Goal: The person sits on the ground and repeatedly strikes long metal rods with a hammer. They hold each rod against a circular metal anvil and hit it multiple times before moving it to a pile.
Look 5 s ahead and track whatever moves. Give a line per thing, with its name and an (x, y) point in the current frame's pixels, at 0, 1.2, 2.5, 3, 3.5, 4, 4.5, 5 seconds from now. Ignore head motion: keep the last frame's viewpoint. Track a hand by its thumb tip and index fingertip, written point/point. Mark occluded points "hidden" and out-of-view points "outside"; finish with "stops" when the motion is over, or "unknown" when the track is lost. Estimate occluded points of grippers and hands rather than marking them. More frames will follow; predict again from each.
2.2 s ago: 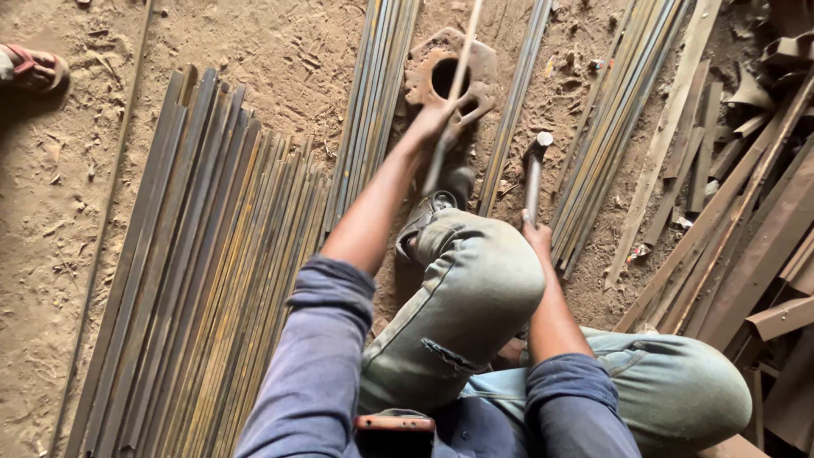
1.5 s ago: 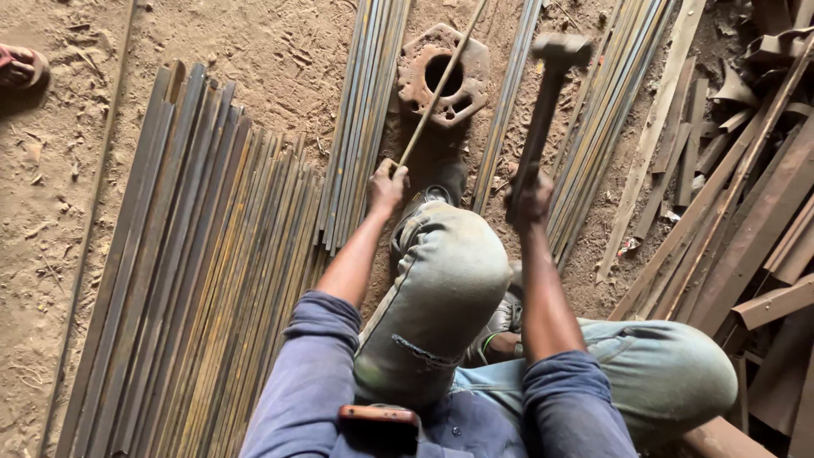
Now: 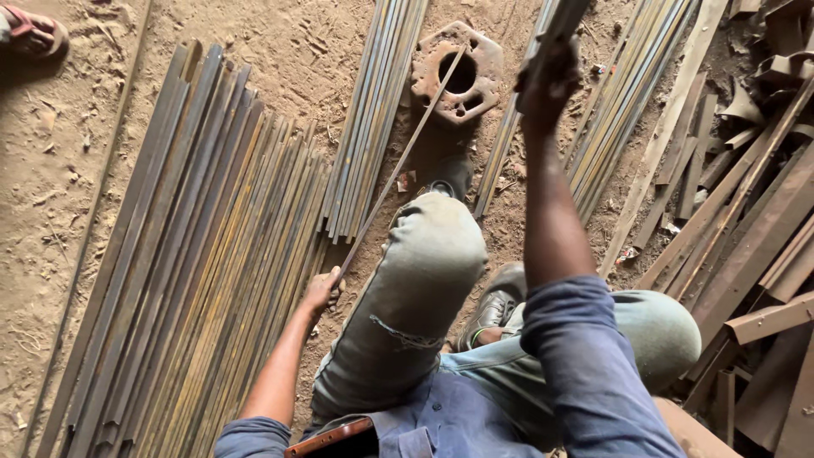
metal hammer: (555, 36) (518, 124) (505, 105) (508, 133) (546, 94) (554, 89) (521, 107) (512, 130)
long thin metal rod: (401, 162) (468, 71) (604, 45) (502, 76) (470, 102) (454, 127) (437, 166) (468, 84)
left hand: (340, 264)/(344, 287) (408, 178)/(410, 192) (594, 68)/(618, 101) (486, 101)/(503, 110) (430, 178)/(432, 182) (402, 226)/(403, 224) (359, 301)/(362, 302) (435, 169)/(437, 170)
right hand: (555, 54)/(539, 48) (519, 163)/(519, 172) (505, 174)/(508, 181) (513, 177)/(510, 204) (538, 160)/(519, 174) (549, 138)/(525, 150) (522, 161)/(511, 180) (516, 180)/(502, 197)

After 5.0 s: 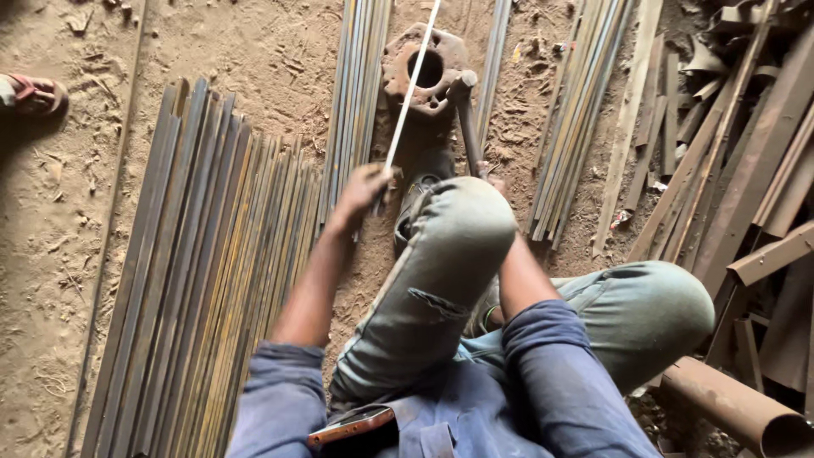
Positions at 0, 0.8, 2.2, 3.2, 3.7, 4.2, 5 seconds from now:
metal hammer: (468, 125) (531, 204) (454, 190) (494, 198) (504, 200) (481, 95) (448, 94)
long thin metal rod: (412, 87) (495, 24) hidden (494, 57) (436, 111) (412, 117) (388, 176)
left hand: (395, 170)/(399, 172) (482, 90)/(508, 79) unknown
right hand: (482, 172)/(472, 190) (505, 234)/(480, 224) (431, 358)/(390, 366) (490, 203)/(486, 206) (490, 210)/(483, 218) (475, 132)/(474, 128) (468, 118)/(473, 107)

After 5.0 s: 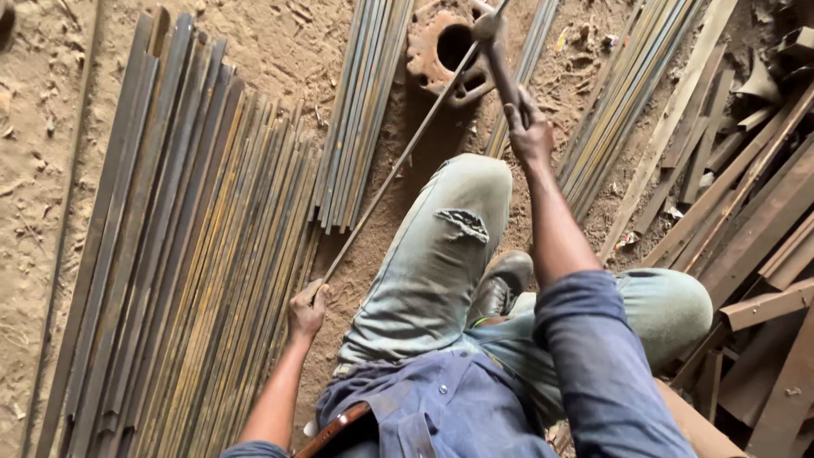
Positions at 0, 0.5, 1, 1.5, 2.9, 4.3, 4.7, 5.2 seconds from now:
metal hammer: (499, 64) (557, 19) (532, 131) (553, 158) (569, 148) (539, 145) (620, 71) (568, 37)
long thin metal rod: (410, 146) (388, 167) (388, 113) hidden (336, 57) stops
long thin metal rod: hidden hidden hidden hidden (530, 88) (456, 38) (446, 67) (443, 100)
left hand: (322, 288)/(321, 282) (308, 309)/(309, 307) (328, 256)/(328, 255) (349, 175)/(336, 141) (501, 192)/(489, 197) (406, 111)/(402, 122) (383, 163)/(384, 177) (372, 214)/(374, 227)
right hand: (520, 102)/(526, 86) (545, 33)/(541, 28) (531, 144)/(525, 148) (549, 195)/(563, 162) (572, 149)/(599, 141) (543, 175)/(515, 187) (566, 140)/(553, 125) (563, 97)/(548, 101)

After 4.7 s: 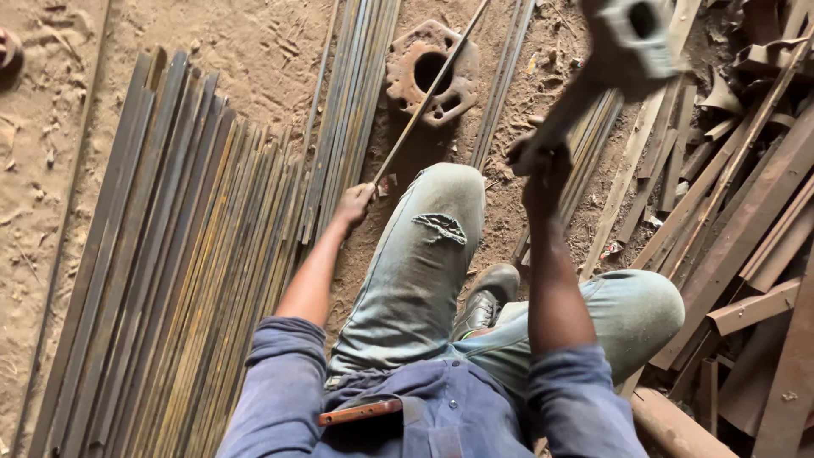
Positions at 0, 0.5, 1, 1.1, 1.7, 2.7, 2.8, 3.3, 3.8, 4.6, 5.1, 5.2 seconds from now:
metal hammer: (582, 92) (534, 64) (493, 111) (491, 117) (472, 121) (515, 100) (550, 88) (498, 89) (486, 85) (477, 100) (483, 112) (482, 111)
long thin metal rod: (430, 94) (429, 124) (406, 134) (401, 126) (539, 79) (425, 102) (427, 105) (427, 117) (405, 149) (501, 84) (561, 63) (563, 62)
left hand: (373, 184)/(374, 197) (363, 232)/(366, 245) (354, 247)/(356, 262) (356, 242)/(359, 255) (526, 120)/(564, 99) (394, 183)/(391, 195) (389, 195)/(383, 198) (381, 222)/(377, 225) (350, 279)/(347, 281) (485, 110)/(511, 137) (553, 90)/(585, 102) (553, 92)/(589, 102)
right hand: (537, 154)/(526, 141) (532, 115)/(520, 120) (491, 161)/(497, 169) (492, 163)/(502, 168) (484, 187)/(491, 187) (520, 161)/(505, 181) (537, 152)/(519, 165) (505, 141)/(502, 156) (496, 135)/(493, 145) (493, 180)/(500, 183) (488, 194)/(499, 186) (487, 191)/(499, 181)

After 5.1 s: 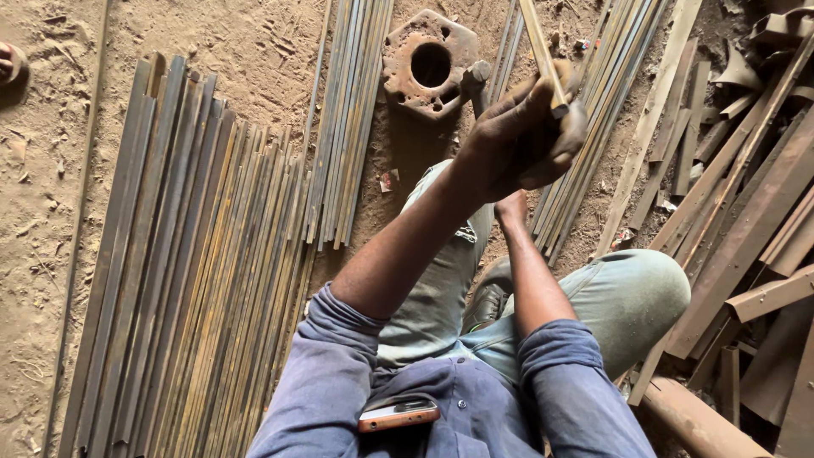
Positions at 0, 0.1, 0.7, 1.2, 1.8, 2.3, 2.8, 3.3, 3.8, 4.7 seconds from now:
metal hammer: (480, 99) (479, 99) (527, 77) (471, 83) (461, 93) (464, 117) (473, 92) (558, 81) (499, 99) (466, 115)
long thin metal rod: (541, 53) (542, 53) (410, 103) (415, 102) (510, 55) (547, 39) (529, 44) (436, 87) (452, 75) (585, 26)
left hand: (534, 83)/(568, 94) (534, 84)/(571, 94) (375, 198)/(381, 217) (382, 198)/(387, 214) (498, 97)/(537, 58) (530, 51)/(571, 84) (527, 81)/(559, 75) (416, 160)/(413, 170) (429, 136)/(423, 145) (571, 44)/(603, 75)
right hand: (488, 184)/(499, 175) (487, 181)/(499, 170) (527, 147)/(515, 155) (481, 137)/(485, 147) (492, 175)/(497, 179) (484, 187)/(499, 178) (495, 173)/(491, 192) (547, 143)/(528, 148) (503, 147)/(504, 159) (488, 184)/(499, 181)

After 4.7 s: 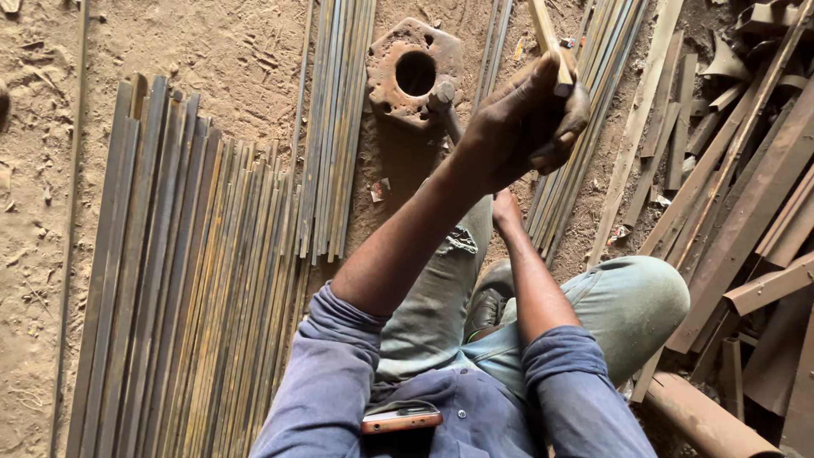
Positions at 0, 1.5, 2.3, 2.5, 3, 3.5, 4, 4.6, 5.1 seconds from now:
metal hammer: (452, 122) (471, 93) (486, 68) (500, 98) (536, 145) (547, 150) stops
long thin metal rod: (548, 41) (430, 91) (373, 214) (368, 218) hidden hidden hidden hidden hidden
long thin metal rod: hidden hidden hidden hidden hidden hidden (481, 132) (485, 109) (567, 122)
left hand: (536, 59)/(571, 88) (410, 151)/(414, 169) (302, 368)/(303, 380) (300, 380)/(304, 387) (309, 240)/(301, 231) (362, 135)/(359, 125) (469, 208)/(447, 181) (460, 207)/(450, 204) (510, 204)/(514, 212)
right hand: (478, 190)/(488, 186) (500, 134)/(496, 155) (497, 114)/(490, 132) (506, 131)/(497, 157) (538, 173)/(550, 163) (547, 146)/(568, 146) (543, 131)/(569, 133) (548, 141)/(568, 143) (542, 149)/(566, 144)

